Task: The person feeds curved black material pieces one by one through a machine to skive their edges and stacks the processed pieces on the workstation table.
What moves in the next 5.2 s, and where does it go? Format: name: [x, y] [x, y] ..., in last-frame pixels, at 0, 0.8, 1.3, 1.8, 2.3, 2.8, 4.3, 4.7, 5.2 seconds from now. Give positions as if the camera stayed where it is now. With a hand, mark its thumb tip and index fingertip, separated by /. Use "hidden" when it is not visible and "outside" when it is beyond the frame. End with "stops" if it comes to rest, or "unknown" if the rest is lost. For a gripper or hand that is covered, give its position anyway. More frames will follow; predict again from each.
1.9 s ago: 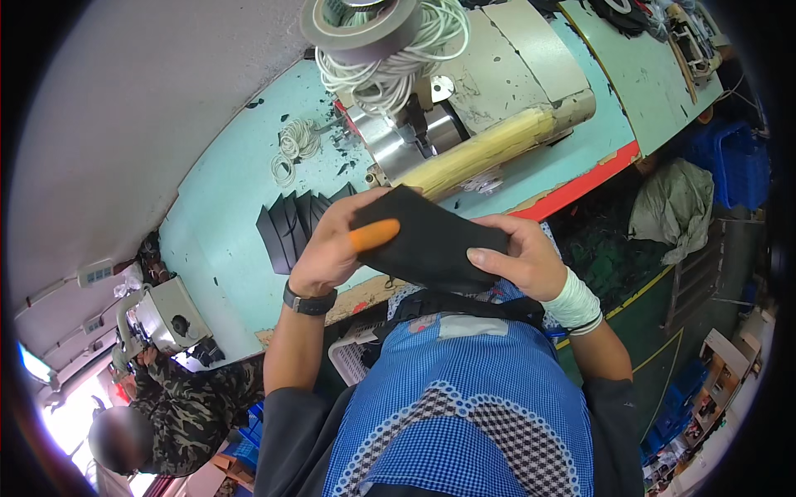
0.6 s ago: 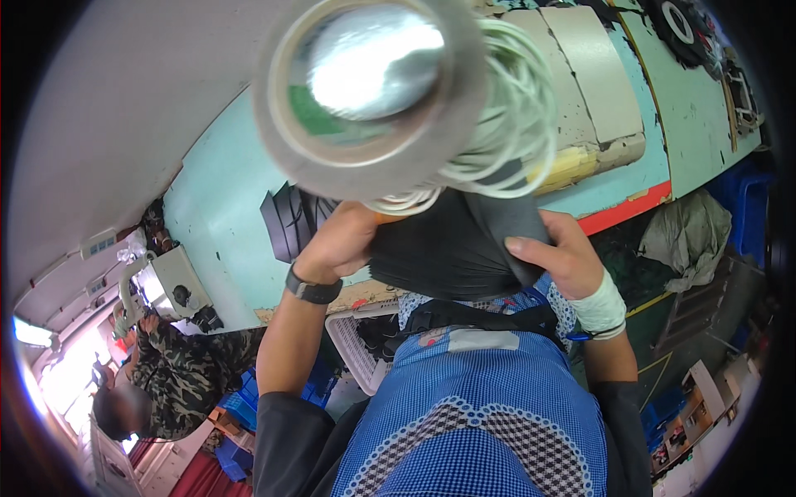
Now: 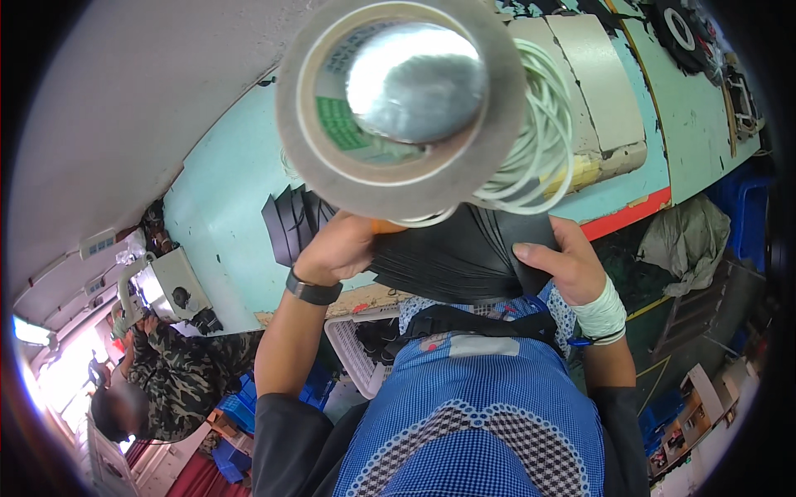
stack of curved black pieces: [460, 255] [476, 253] [463, 253] [478, 253] [474, 252] [474, 249] [489, 225] [489, 243] [492, 241]
left hand: [397, 197]/[415, 190] [416, 194]/[430, 194] [406, 203]/[421, 191] [418, 214]/[430, 201] [414, 210]/[431, 201] [404, 202]/[426, 200] [401, 217]/[416, 218] [416, 210]/[436, 214] [421, 200]/[431, 216]
right hand: [521, 248]/[505, 234] [536, 247]/[521, 223] [527, 246]/[513, 221] [538, 246]/[521, 222] [535, 249]/[523, 217] [538, 247]/[530, 204] [530, 251]/[525, 216] [542, 246]/[535, 215] [542, 244]/[535, 213]

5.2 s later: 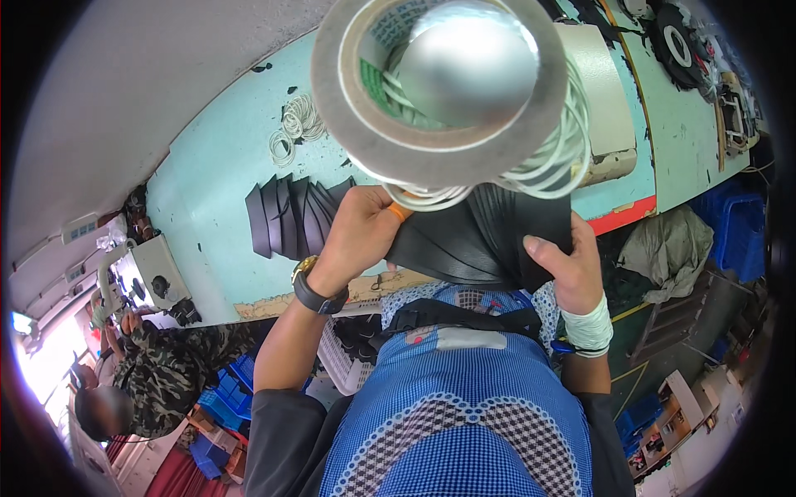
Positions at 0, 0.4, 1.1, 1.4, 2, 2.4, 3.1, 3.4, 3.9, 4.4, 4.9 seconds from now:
stack of curved black pieces: [483, 239] [494, 237] [492, 236] [504, 240] [580, 226] [483, 309] [413, 271] [413, 271] [426, 258] [426, 261] [417, 270]
curved black piece: hidden hidden hidden hidden hidden hidden [413, 251] [389, 216] [458, 184] [531, 151] [591, 130]
left hand: [412, 195]/[421, 212] [408, 210]/[426, 209] [406, 202]/[418, 208] [411, 202]/[425, 208] [466, 316]/[472, 300] [464, 339]/[475, 287] [382, 246]/[389, 240] [377, 189]/[381, 180] [414, 280]/[404, 260] [410, 257]/[403, 239] [379, 211]/[383, 215]
right hand: [533, 243]/[526, 212] [542, 239]/[535, 206] [537, 236]/[531, 206] [542, 241]/[537, 209] [585, 291]/[578, 238] [491, 302]/[483, 273] [639, 119]/[646, 110] [529, 154]/[528, 133] [708, 200]/[705, 182] [545, 203]/[544, 190] [548, 196]/[554, 189]

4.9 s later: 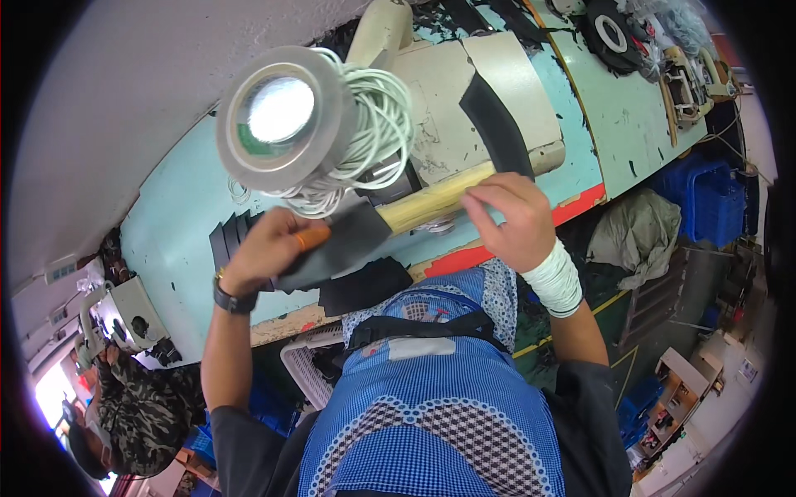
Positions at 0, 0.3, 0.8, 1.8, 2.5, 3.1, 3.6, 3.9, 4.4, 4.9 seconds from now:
curved black piece: [336, 246] [378, 224] [503, 126] [503, 126] [503, 126] hidden hidden hidden hidden hidden
curved black piece: hidden hidden hidden [330, 237] [401, 196] [429, 188] [482, 93] [482, 93] hidden hidden
curved black piece: hidden hidden hidden hidden hidden [344, 263] [418, 191] [504, 92] [504, 92] hidden
curved black piece: hidden hidden hidden hidden hidden hidden hidden [356, 276] [359, 261] [462, 147]
left hand: [322, 235]/[327, 239] [336, 208]/[330, 221] [361, 296]/[356, 282] [310, 227]/[309, 241] [308, 218]/[306, 234] [314, 227]/[316, 237] [304, 223]/[307, 230] [327, 266]/[319, 265] [331, 250]/[329, 246] [315, 231]/[318, 240]
right hand: [472, 199]/[477, 191] [417, 189]/[422, 168] [516, 209]/[528, 201] [419, 196]/[420, 175] [425, 169]/[427, 153] [460, 164]/[461, 152] [445, 174]/[448, 160] [491, 162]/[499, 153] [419, 247]/[425, 239] [487, 153]/[489, 139]

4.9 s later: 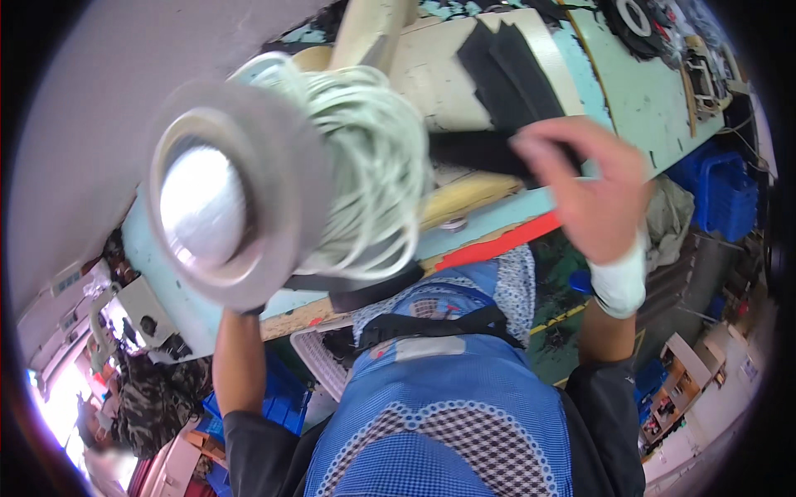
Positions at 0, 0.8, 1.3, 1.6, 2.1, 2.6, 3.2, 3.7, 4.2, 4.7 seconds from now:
stack of curved black pieces: [376, 290] [376, 290] [382, 282] [432, 295] [370, 287] [370, 287] [389, 279] [388, 277] [379, 283] [379, 283]
curved black piece: [485, 152] [508, 90] [508, 102] [508, 102] [508, 102] [508, 102] hidden hidden hidden hidden
curved black piece: hidden hidden hidden hidden [332, 248] [391, 226] [515, 103] stops
curved black piece: hidden hidden hidden hidden hidden hidden hidden hidden [401, 303] [378, 213]
left hand: [319, 232]/[323, 239] [346, 278]/[343, 272] [362, 288]/[356, 273] [406, 298]/[405, 269] [305, 223]/[311, 195] [323, 206]/[324, 203] [380, 288]/[359, 264] [371, 297]/[368, 289] [369, 301]/[373, 292] [316, 212]/[317, 215]
right hand: [513, 155]/[515, 138] [522, 145]/[533, 119] [516, 153]/[522, 132] [471, 282]/[475, 269] [440, 196]/[442, 178] [427, 190]/[432, 150] [571, 154]/[572, 143] [561, 142]/[560, 128] [559, 139]/[563, 123] [457, 177]/[462, 141]

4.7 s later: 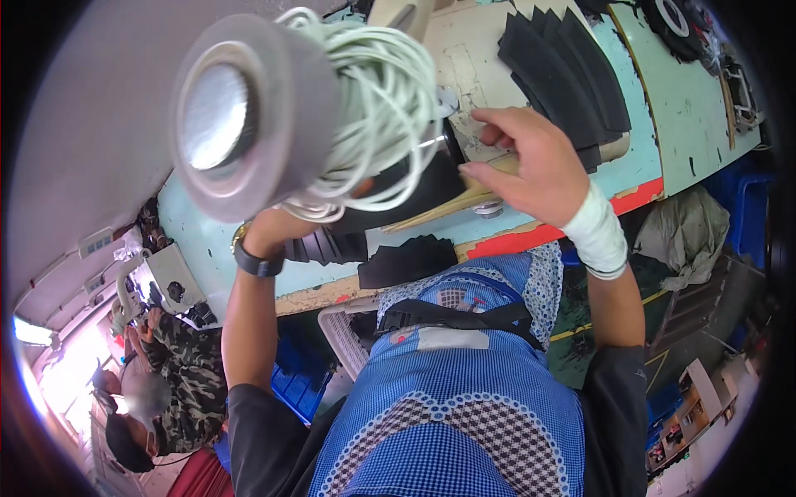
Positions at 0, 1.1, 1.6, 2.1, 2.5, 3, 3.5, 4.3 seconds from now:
curved black piece: [404, 193] [546, 85] hidden hidden hidden hidden hidden hidden
bunch of curved black pieces: hidden [405, 268] [354, 247] [359, 244] [355, 244] [361, 237] [377, 247] [533, 76]
left hand: [345, 190]/[346, 194] [381, 276]/[385, 259] [335, 228]/[336, 238] [346, 212]/[355, 185] [350, 211]/[358, 178] [351, 200]/[362, 171] [337, 203]/[344, 183] [383, 275]/[379, 257]
right hand: [484, 159]/[490, 124] [431, 260]/[425, 255] [444, 223]/[449, 215] [483, 150]/[482, 121] [475, 165]/[476, 122] [474, 172]/[475, 133] [480, 165]/[487, 136] [565, 124]/[579, 106]

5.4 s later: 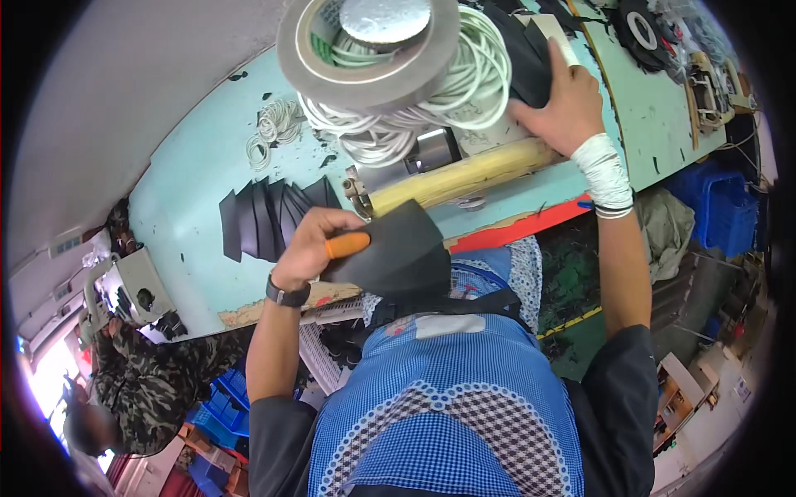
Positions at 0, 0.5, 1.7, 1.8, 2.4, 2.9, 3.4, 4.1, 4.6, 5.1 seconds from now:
stack of curved black pieces: [392, 255] [344, 242] [357, 224] [378, 225] [369, 230] [368, 227] [340, 244] hidden hidden hidden
bunch of curved black pieces: [529, 65] [533, 74] [533, 74] [533, 74] [533, 74] [533, 74] [533, 74] [533, 74] [514, 74] [498, 109]
left hand: [364, 243]/[369, 239] [338, 206]/[340, 208] [355, 183]/[375, 167] [362, 183]/[380, 162] [366, 181]/[375, 176] [362, 186]/[373, 183] [298, 206]/[301, 184] [309, 206]/[316, 183] [344, 229]/[343, 243] [353, 266]/[361, 261]
right hand: [515, 106]/[552, 46] [445, 159]/[461, 155] [461, 152]/[462, 131] [454, 160]/[454, 141] [463, 152]/[462, 136] [464, 160]/[465, 142] [479, 182]/[485, 167] [478, 152]/[486, 133] [534, 103]/[544, 97] [482, 112]/[524, 58]

